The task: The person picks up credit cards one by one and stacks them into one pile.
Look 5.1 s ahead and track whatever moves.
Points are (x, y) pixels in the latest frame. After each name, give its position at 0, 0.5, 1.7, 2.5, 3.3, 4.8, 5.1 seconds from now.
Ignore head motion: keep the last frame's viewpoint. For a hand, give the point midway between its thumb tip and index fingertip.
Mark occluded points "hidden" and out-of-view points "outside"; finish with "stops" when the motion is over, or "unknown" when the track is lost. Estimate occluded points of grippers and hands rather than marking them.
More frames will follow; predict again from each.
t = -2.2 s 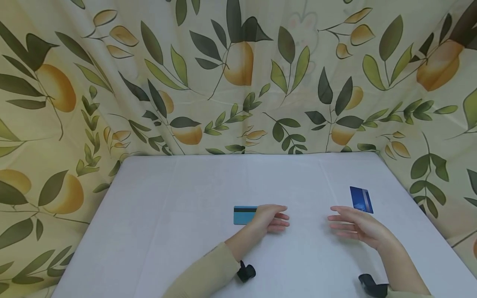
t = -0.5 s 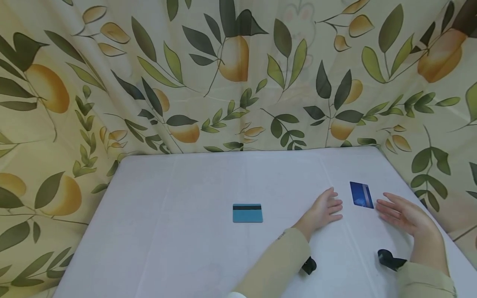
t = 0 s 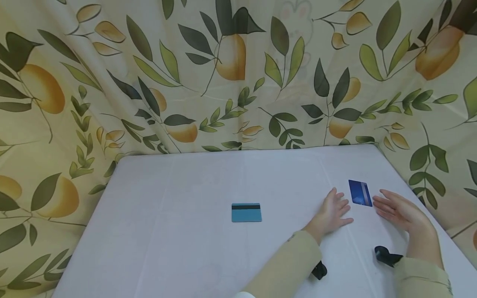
dark blue credit card: (361, 193) (358, 193) (352, 196) (348, 202) (340, 206) (306, 192) (301, 193)
left hand: (349, 191) (347, 189) (347, 192) (346, 198) (341, 208) (306, 199) (301, 200)
right hand: (389, 190) (385, 190) (377, 194) (370, 201) (359, 207) (322, 198) (318, 199)

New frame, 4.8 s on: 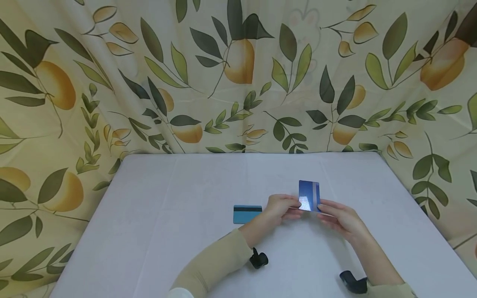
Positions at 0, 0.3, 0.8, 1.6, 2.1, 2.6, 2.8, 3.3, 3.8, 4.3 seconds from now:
dark blue credit card: (309, 196) (304, 197) (295, 207) (284, 218) (280, 203) (270, 195) (265, 196) (255, 201) (249, 207) (247, 211)
left hand: (309, 203) (304, 204) (291, 199) (279, 208) (273, 200) (264, 195) (260, 197) (251, 203) (245, 209) (243, 213)
right hand: (325, 202) (321, 204) (315, 211) (302, 218) (302, 199) (292, 198) (287, 200) (277, 204) (271, 210) (269, 213)

